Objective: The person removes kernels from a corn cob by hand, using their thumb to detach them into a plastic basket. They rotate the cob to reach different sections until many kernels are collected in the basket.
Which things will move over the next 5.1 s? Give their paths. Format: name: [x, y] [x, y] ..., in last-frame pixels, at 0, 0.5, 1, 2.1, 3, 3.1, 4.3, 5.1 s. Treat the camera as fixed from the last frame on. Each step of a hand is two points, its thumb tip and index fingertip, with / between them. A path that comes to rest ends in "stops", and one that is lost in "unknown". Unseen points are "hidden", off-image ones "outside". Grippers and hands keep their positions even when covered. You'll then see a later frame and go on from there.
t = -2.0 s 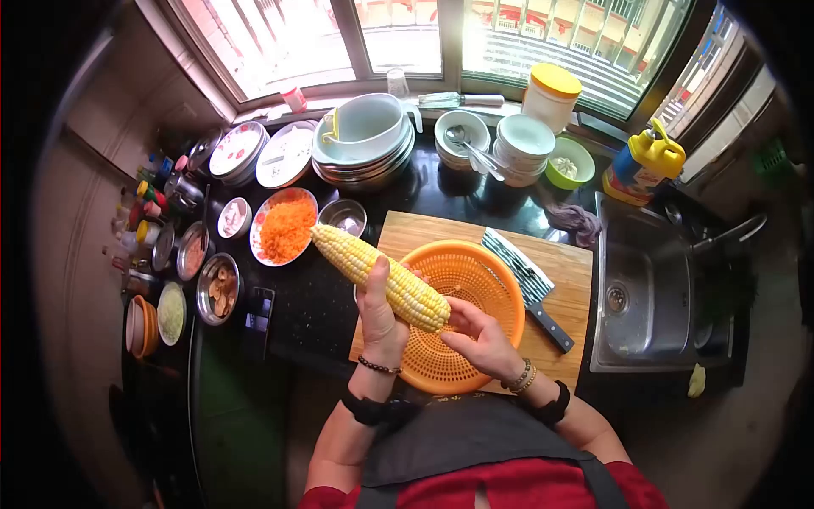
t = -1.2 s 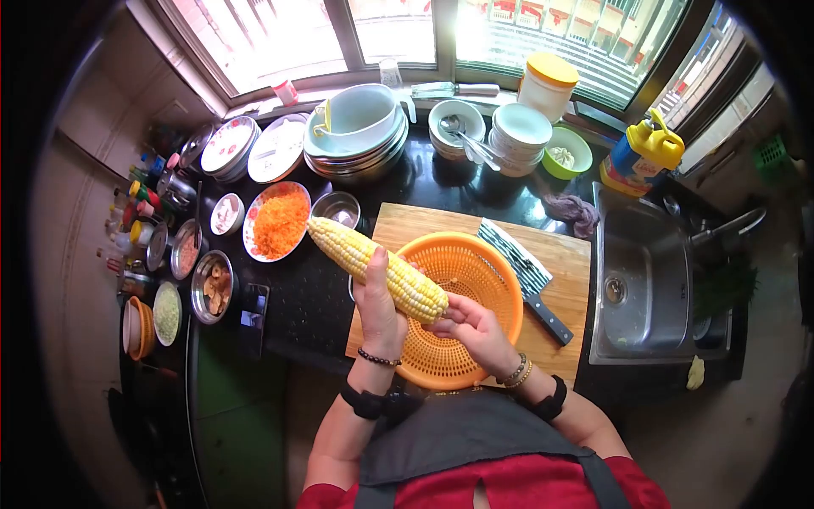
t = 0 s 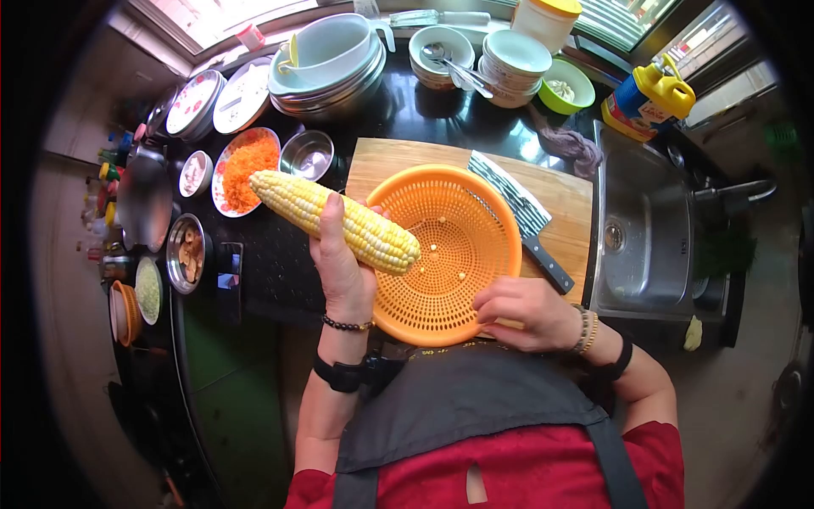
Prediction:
yellow corn cob: [336, 221] [342, 235] [334, 255] [349, 213] [360, 202] [360, 204] [359, 203] [366, 193]
left hand: [329, 200]/[353, 202] [337, 211]/[362, 209] [329, 236]/[349, 226] [343, 193]/[373, 195] [354, 186]/[388, 191] [355, 188]/[387, 192] [354, 190]/[393, 195] [376, 186]/[391, 194]
right hand: [490, 327]/[488, 319] [491, 344]/[491, 333] [420, 334]/[408, 321] [425, 281]/[418, 259] [433, 271]/[420, 250] [432, 272]/[421, 252] [427, 276]/[406, 262] [417, 273]/[411, 246]

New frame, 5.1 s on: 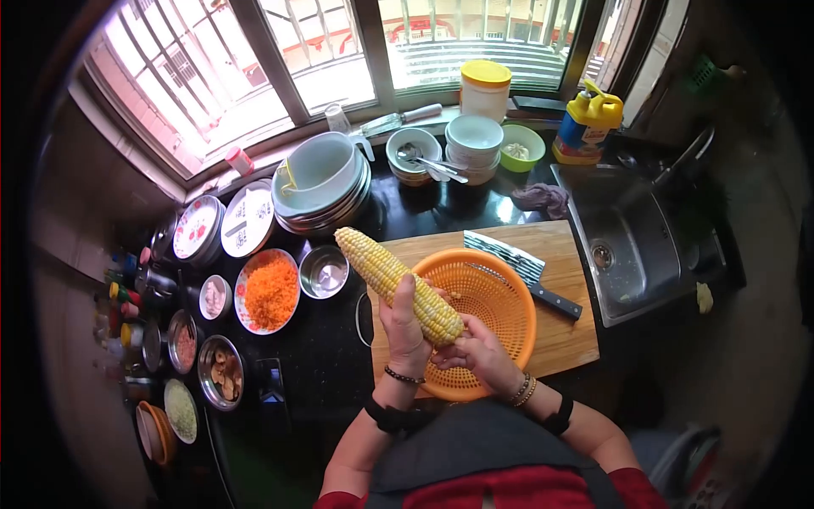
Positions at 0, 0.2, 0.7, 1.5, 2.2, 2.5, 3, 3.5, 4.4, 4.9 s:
left hand: [409, 278]/[419, 282] [401, 277]/[415, 280] [400, 271]/[416, 275] [410, 274]/[402, 270] [419, 278]/[405, 269] [429, 288]/[406, 271] [409, 279]/[401, 271] [404, 274]/[407, 270] [410, 267]/[421, 270] [415, 263]/[420, 266]

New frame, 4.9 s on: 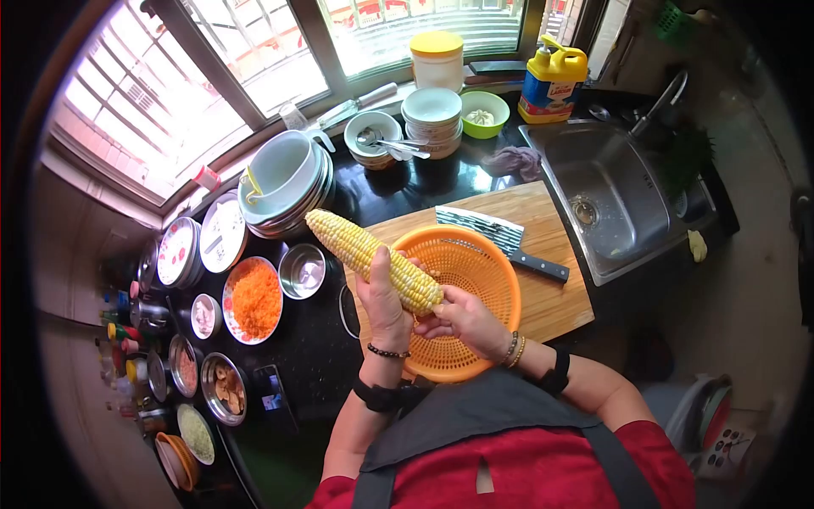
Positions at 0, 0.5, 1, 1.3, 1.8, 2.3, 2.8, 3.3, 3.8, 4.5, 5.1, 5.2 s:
yellow corn cob: [375, 262] [373, 263] [377, 260] [375, 261] [375, 261] [374, 261] [376, 262] [367, 266] [365, 294] [380, 308] [371, 291] [372, 290]
left hand: [380, 249]/[388, 251] [383, 250]/[384, 251] [384, 247]/[386, 249] [384, 247]/[383, 249] [379, 250]/[391, 253] [379, 250]/[390, 253] [382, 250]/[386, 253] [379, 265]/[385, 256] [361, 286]/[388, 275] [369, 297]/[395, 285] [367, 278]/[392, 270] [369, 275]/[395, 268]
right hand: [436, 306]/[421, 300] [437, 302]/[422, 301] [437, 302]/[420, 300] [437, 300]/[420, 298] [442, 296]/[421, 298] [439, 298]/[418, 299] [439, 303]/[420, 301] [440, 307]/[420, 302] [439, 322]/[423, 310] [450, 316]/[428, 312] [440, 302]/[421, 301] [443, 302]/[422, 299]

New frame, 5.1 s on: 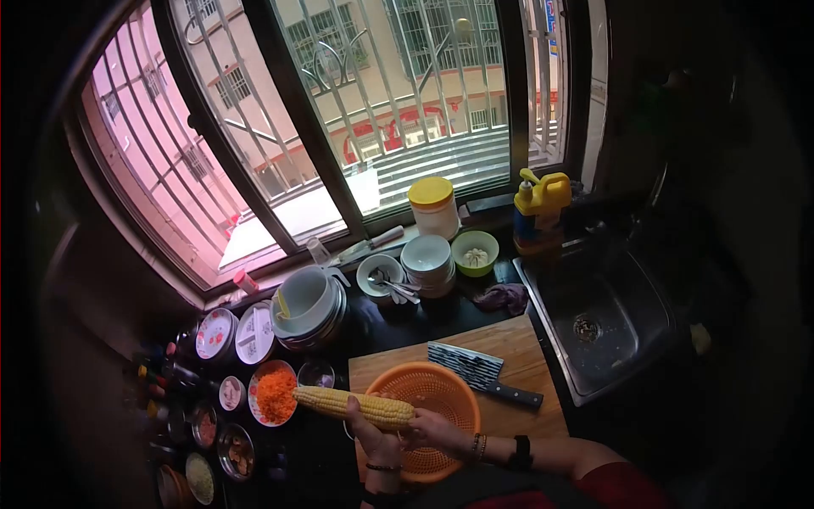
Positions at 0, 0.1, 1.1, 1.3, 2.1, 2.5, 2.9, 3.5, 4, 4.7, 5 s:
left hand: [349, 399]/[373, 395] [350, 397]/[375, 393] [343, 405]/[364, 403] [342, 407]/[364, 403] [353, 417]/[349, 411] [358, 413]/[354, 406] [363, 414]/[362, 407] [360, 409]/[363, 405] stops
right hand: [409, 422]/[398, 419] [411, 423]/[398, 418] [399, 424]/[393, 425] [400, 430]/[394, 432] [401, 437]/[396, 436] [412, 439]/[412, 441] [405, 445]/[407, 425] [409, 449]/[410, 433] [412, 439]/[405, 423] [401, 448]/[405, 422] [404, 448]/[406, 421]

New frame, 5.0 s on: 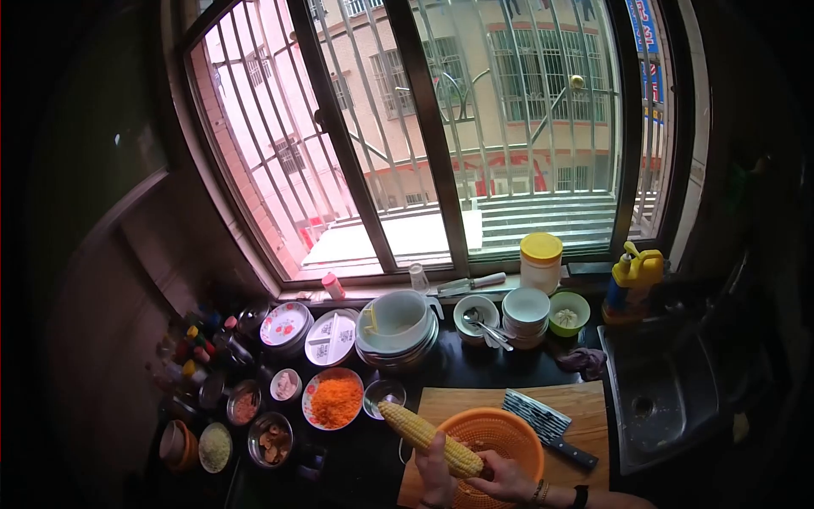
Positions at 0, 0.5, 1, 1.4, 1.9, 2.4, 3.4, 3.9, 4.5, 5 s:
right hand: [466, 483]/[474, 458] [469, 482]/[474, 456] [471, 480]/[474, 456] [472, 480]/[477, 453] [470, 477]/[477, 454] [478, 474]/[481, 451] stops

